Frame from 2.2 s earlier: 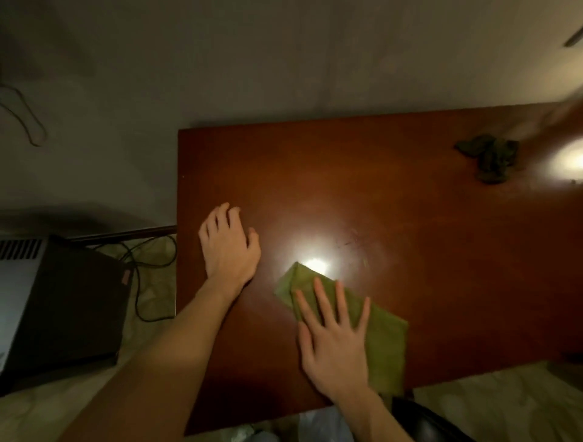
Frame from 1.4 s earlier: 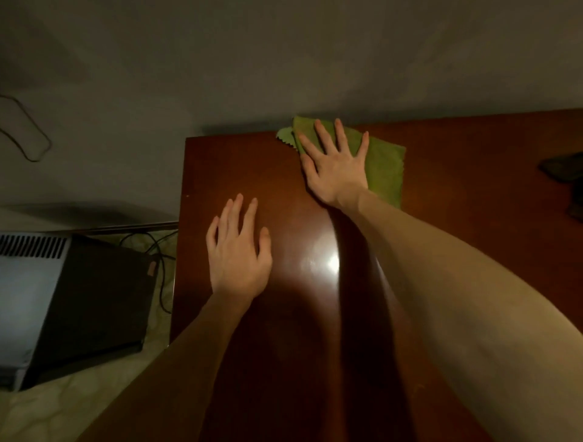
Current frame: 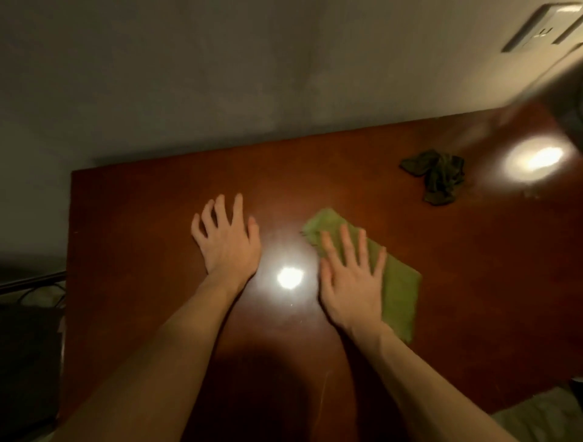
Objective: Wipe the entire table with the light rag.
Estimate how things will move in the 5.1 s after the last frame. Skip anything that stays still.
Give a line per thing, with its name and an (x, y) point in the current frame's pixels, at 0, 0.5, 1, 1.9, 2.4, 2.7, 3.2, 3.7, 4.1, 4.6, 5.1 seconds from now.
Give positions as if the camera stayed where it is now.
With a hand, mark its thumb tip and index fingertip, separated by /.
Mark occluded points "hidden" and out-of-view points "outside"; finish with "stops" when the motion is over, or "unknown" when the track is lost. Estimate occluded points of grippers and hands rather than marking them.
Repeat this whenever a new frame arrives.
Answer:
light green rag: (369, 271) (288, 177) (310, 264) (506, 367) (516, 320) (547, 265) (414, 184) (438, 169) (402, 226) (525, 328) (574, 328)
dark crumpled rag: (438, 174) (438, 174) (438, 174) (438, 174) (438, 174) (441, 177) (322, 167) (237, 187) stops
left hand: (250, 218)/(235, 195) (245, 192)/(231, 173) (259, 184)/(238, 166) (366, 301)/(360, 263) (417, 235)/(423, 204) (452, 190)/(467, 159) (340, 165)/(329, 153) (312, 172)/(313, 158) (374, 179)/(356, 161) (421, 243)/(423, 222) (446, 245)/(445, 221)
right hand: (324, 261)/(327, 232) (252, 188)/(241, 167) (261, 261)/(261, 231) (462, 341)/(475, 314) (472, 297)/(480, 272) (510, 233)/(525, 218) (378, 178)/(376, 158) (403, 158)/(402, 143) (364, 218)/(370, 189) (484, 298)/(496, 277) (536, 305)/(551, 286)

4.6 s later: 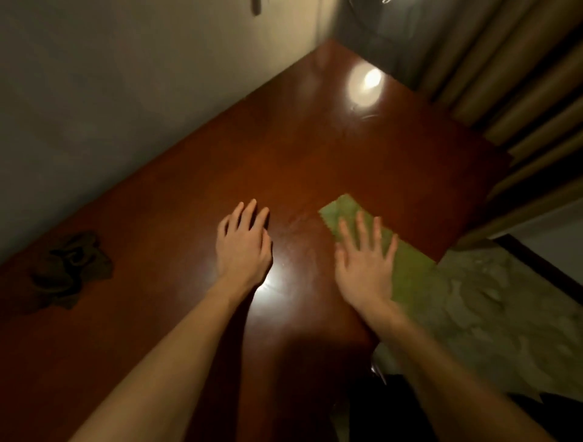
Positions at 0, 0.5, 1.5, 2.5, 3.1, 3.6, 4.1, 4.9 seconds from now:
light green rag: (381, 252) (418, 228) (430, 186) (436, 195) (428, 216) (420, 122) (348, 90) (348, 66)
left hand: (266, 229)/(264, 207) (292, 217)/(284, 195) (352, 161)/(339, 144) (354, 161)/(346, 153) (297, 172)/(278, 152) (300, 168)/(280, 149) (286, 169)/(263, 156) (285, 171)/(263, 157)
right hand: (341, 246)/(346, 219) (384, 226)/(391, 202) (390, 186)/(393, 162) (399, 194)/(394, 171) (389, 216)/(391, 192) (384, 111)/(388, 96) (316, 95)/(309, 79) (315, 68)/(314, 57)

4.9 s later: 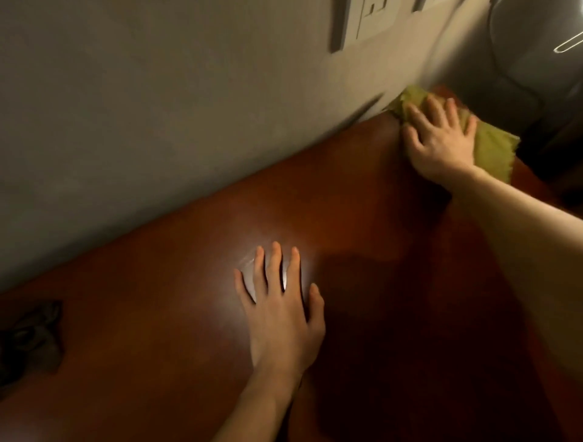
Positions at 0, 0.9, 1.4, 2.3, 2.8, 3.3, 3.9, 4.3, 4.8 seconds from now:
light green rag: (457, 135) (378, 268) (323, 298) (543, 212) (342, 195) (565, 301) outside (259, 416) (455, 332)
left hand: (311, 285)/(289, 251) (299, 300)/(290, 274) (250, 274)/(226, 242) (272, 280)/(230, 241) (275, 281)/(233, 242) (280, 294)/(236, 245) (261, 332)/(233, 271) (259, 325)/(231, 271) (246, 313)/(227, 268)
right hand: (404, 129)/(408, 109) (329, 264)/(333, 224) (282, 309)/(276, 270) (485, 194)/(491, 170) (293, 197)/(288, 171) (506, 268)/(525, 241) outside outside/(183, 407) (390, 320)/(393, 278)

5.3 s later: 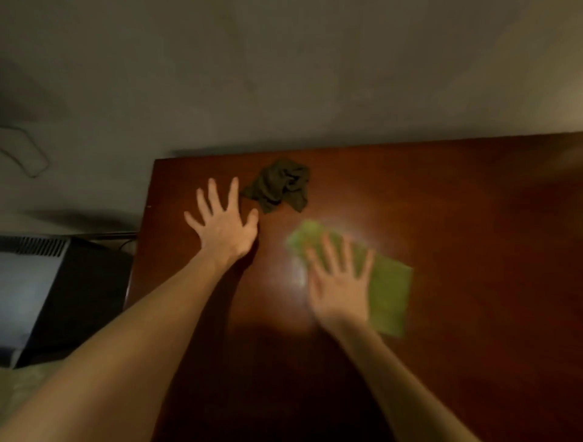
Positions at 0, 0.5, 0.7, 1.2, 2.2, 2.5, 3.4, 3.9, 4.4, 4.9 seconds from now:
light green rag: (355, 276) (253, 272) (347, 269) (214, 344) outside outside outside (375, 193) (250, 276) (224, 266)
left hand: (256, 210)/(234, 180) (218, 229)/(203, 213) (217, 234)/(203, 216) (213, 253)/(203, 225) (433, 292)/(415, 243) (432, 291)/(416, 243) (429, 292)/(416, 242) (327, 239)/(324, 236) (203, 255)/(191, 229) (236, 289)/(222, 248)
right hand: (311, 277)/(310, 253) (209, 280)/(209, 261) (307, 265)/(309, 241) (174, 358)/(170, 330) outside outside outside (342, 192)/(346, 173) (218, 263)/(243, 240) (286, 204)/(283, 186)

